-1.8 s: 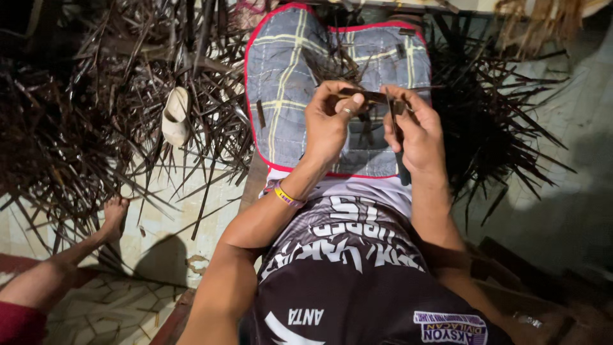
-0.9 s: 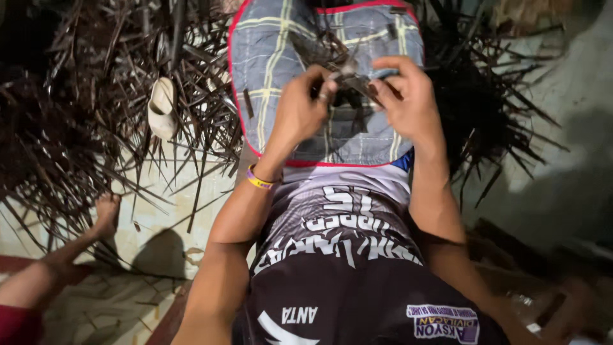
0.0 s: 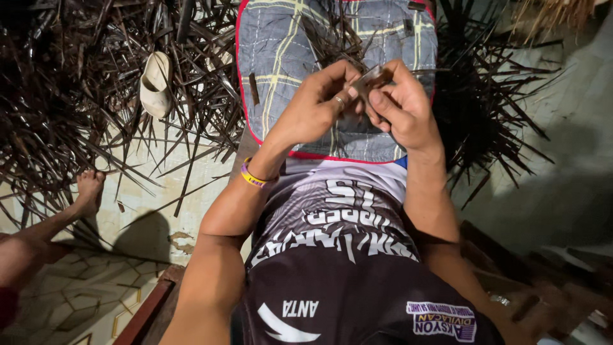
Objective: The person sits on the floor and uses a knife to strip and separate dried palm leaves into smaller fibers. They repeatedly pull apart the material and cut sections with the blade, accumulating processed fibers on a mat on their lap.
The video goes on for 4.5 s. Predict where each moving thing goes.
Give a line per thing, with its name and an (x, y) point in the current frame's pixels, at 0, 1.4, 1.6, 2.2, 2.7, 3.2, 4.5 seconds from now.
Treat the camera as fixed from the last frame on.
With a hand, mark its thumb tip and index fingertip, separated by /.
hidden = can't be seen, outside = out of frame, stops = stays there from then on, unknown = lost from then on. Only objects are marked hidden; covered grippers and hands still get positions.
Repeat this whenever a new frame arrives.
knife with dark handle: (381, 110) (385, 95) (383, 94) (372, 109) (375, 117) (381, 104) (380, 124)
thin palm leaf rib: (362, 80) (363, 71) (357, 70) (347, 77) (356, 94) (344, 80) (351, 90)
left hand: (360, 88)/(355, 95) (351, 83)/(361, 78) (347, 81)/(355, 79) (338, 80)/(344, 90) (352, 94)/(351, 110) (340, 85)/(342, 100) (345, 93)/(348, 102)
right hand: (371, 93)/(374, 84) (378, 71)/(375, 52) (373, 70)/(370, 53) (362, 87)/(358, 75) (365, 94)/(364, 86) (377, 82)/(372, 66) (372, 84)/(361, 69)

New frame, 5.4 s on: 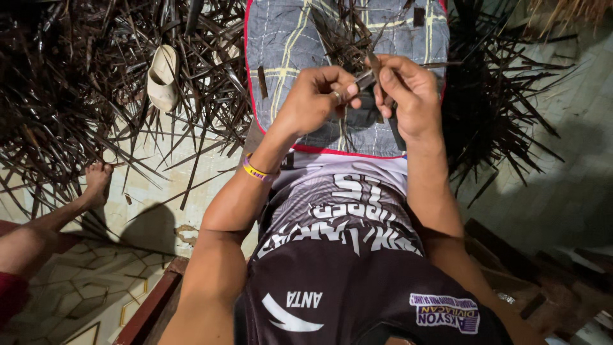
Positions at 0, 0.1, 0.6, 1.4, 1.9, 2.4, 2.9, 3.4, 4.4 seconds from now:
knife with dark handle: (387, 102) (385, 108) (383, 114) (384, 102) (376, 106) (389, 100) (398, 107) (383, 108) (409, 104)
left hand: (358, 88)/(355, 95) (355, 83)/(349, 93) (360, 95)/(357, 104) (358, 81)/(367, 85) (349, 83)/(354, 91) (348, 90)/(359, 84) (347, 83)/(354, 87) (356, 86)/(355, 98) (347, 87)/(351, 97)
right hand: (380, 71)/(371, 64) (372, 85)/(371, 68) (371, 94)/(382, 84) (377, 78)/(371, 72) (365, 85)/(360, 79) (381, 76)/(386, 74) (388, 70)/(390, 68) (374, 84)/(371, 81) (415, 59)/(405, 57)

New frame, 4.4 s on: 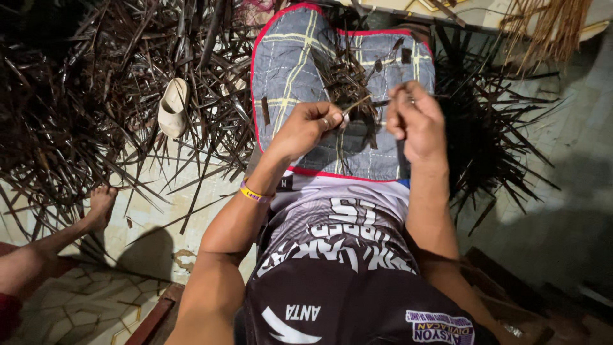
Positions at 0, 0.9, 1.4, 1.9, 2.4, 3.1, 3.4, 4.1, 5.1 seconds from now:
knife with dark handle: (398, 132) (374, 128) (376, 128) (370, 127) (388, 122) (386, 137) (386, 143) (392, 143) (427, 129)
left hand: (342, 117)/(345, 125) (342, 114)/(354, 108) (343, 118)/(354, 116) (325, 111)/(334, 113) (338, 121)/(346, 125) (334, 121)/(342, 116) (338, 123)/(348, 119) (340, 126)/(347, 124) (332, 126)/(336, 127)
right hand: (402, 93)/(393, 90) (370, 110)/(366, 93) (375, 109)/(375, 91) (369, 117)/(365, 96) (389, 103)/(385, 81) (379, 106)/(373, 83) (383, 107)/(375, 84) (392, 110)/(384, 88) (434, 94)/(420, 85)

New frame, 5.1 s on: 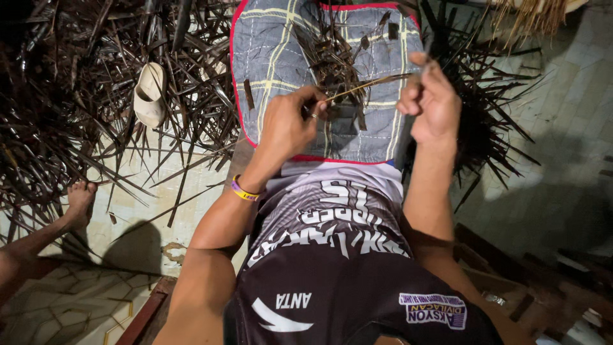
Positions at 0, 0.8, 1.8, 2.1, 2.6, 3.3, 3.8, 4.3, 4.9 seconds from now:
knife with dark handle: (418, 105) (412, 139) (465, 116) (487, 96) (368, 136) (366, 135) (373, 115) stops
thin palm leaf rib: (345, 93) (360, 88) (488, 49) hidden hidden hidden hidden hidden hidden
long dried palm leaf: hidden hidden hidden hidden hidden (304, 27) (369, 41) (386, 48) (383, 46)
left hand: (320, 106)/(324, 107) (325, 88)/(336, 85) (360, 98)/(351, 74) (343, 90)/(330, 66) (216, 11)/outside (306, 58)/(309, 56) (344, 90)/(349, 90) (348, 101)/(350, 102) (344, 98)/(342, 102)
right hand: (424, 68)/(410, 59) (377, 122)/(376, 117) (479, 76)/(473, 79) (501, 55)/(519, 49) (350, 106)/(341, 100) (359, 107)/(350, 97) (369, 100)/(365, 99) (363, 105)/(361, 101) (362, 99)/(359, 93)

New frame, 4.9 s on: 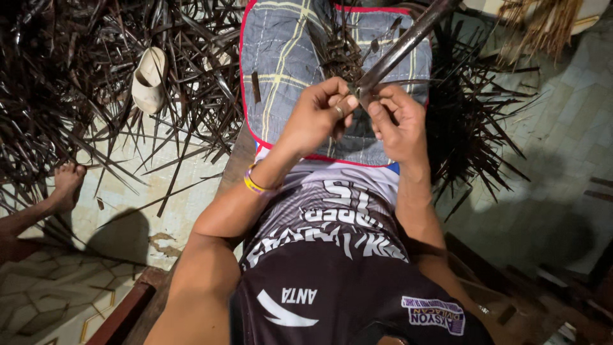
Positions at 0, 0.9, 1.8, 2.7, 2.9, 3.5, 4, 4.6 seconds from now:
knife with dark handle: (379, 119) (373, 104) (382, 89) (391, 83) (383, 87) (407, 84) (426, 98) (424, 98)
long dried palm leaf: (398, 52) (392, 53) (395, 61) (384, 71) (387, 68) (357, 85) (341, 84) (298, 55)
left hand: (356, 100)/(353, 104) (356, 87)/(352, 94) (355, 80)/(362, 72) (348, 82)/(346, 39) (366, 73)/(371, 71) (321, 93)/(332, 92) (290, 86)/(294, 91) (277, 57)/(269, 54)
right hand: (373, 103)/(370, 97) (359, 88)/(353, 79) (384, 82)/(381, 71) (392, 82)/(387, 84) (383, 85)/(386, 69) (407, 83)/(418, 63) (435, 77)/(448, 58) (434, 81)/(432, 77)

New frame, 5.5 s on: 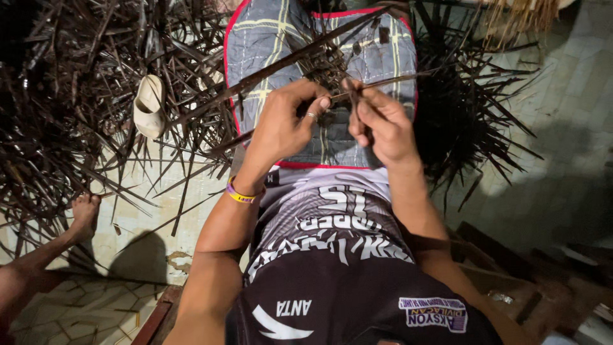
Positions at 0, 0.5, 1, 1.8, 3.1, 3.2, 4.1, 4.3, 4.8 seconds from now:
knife with dark handle: (362, 123) (370, 125) (392, 110) (378, 125) (455, 100) (467, 103) (400, 111) (433, 97) (445, 110)
long dried palm leaf: (333, 98) (337, 110) (327, 112) (328, 98) (286, 101) (278, 101) (326, 107) (317, 105) (285, 98)
left hand: (328, 101)/(328, 106) (325, 112)/(322, 131) (310, 116)/(309, 134) (318, 103)/(322, 106) (264, 109)/(269, 115) (260, 106)/(262, 114) (293, 115)/(294, 128) (276, 116)/(280, 125) (260, 94)/(267, 101)
right hand: (359, 104)/(353, 79) (371, 107)/(367, 84) (397, 92)/(391, 70) (384, 98)/(373, 65) (480, 73)/(498, 47) (506, 73)/(523, 53) (404, 92)/(399, 73) (438, 83)/(434, 61) (465, 83)/(453, 97)

